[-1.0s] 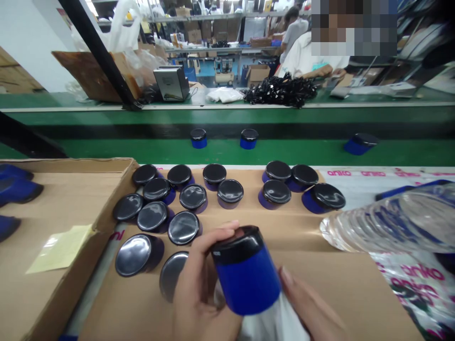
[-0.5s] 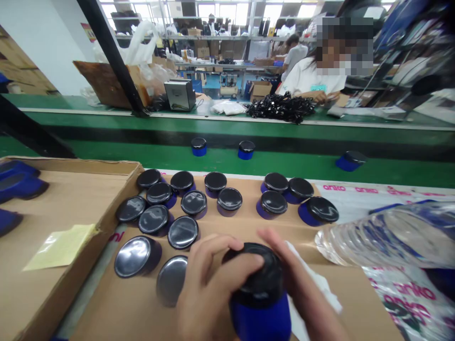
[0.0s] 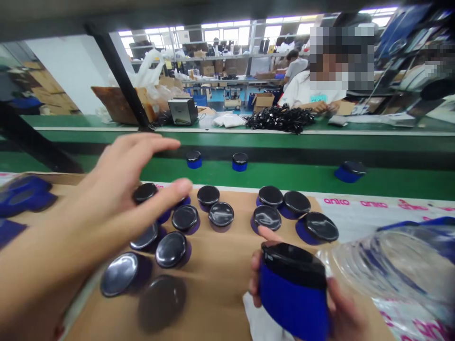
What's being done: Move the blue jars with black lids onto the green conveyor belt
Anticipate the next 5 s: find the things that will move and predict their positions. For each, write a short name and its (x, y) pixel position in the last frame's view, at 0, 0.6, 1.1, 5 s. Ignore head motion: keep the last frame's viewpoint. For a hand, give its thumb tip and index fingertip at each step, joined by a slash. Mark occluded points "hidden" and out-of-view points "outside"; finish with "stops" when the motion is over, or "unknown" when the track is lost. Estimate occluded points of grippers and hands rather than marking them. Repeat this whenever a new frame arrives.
blue jar with black lid: (293, 289) (316, 267) (320, 267) (207, 157)
blue jar with black lid: (194, 159) (203, 157) (220, 170) (199, 265)
blue jar with black lid: (240, 161) (240, 161) (240, 163) (232, 278)
left hand: (188, 180)/(180, 146) (211, 161)/(210, 153) (244, 169)/(240, 160) (214, 154)/(208, 151)
right hand: (326, 271)/(270, 236) (343, 237)/(290, 232) (339, 236)/(291, 229) (225, 332)/(243, 239)

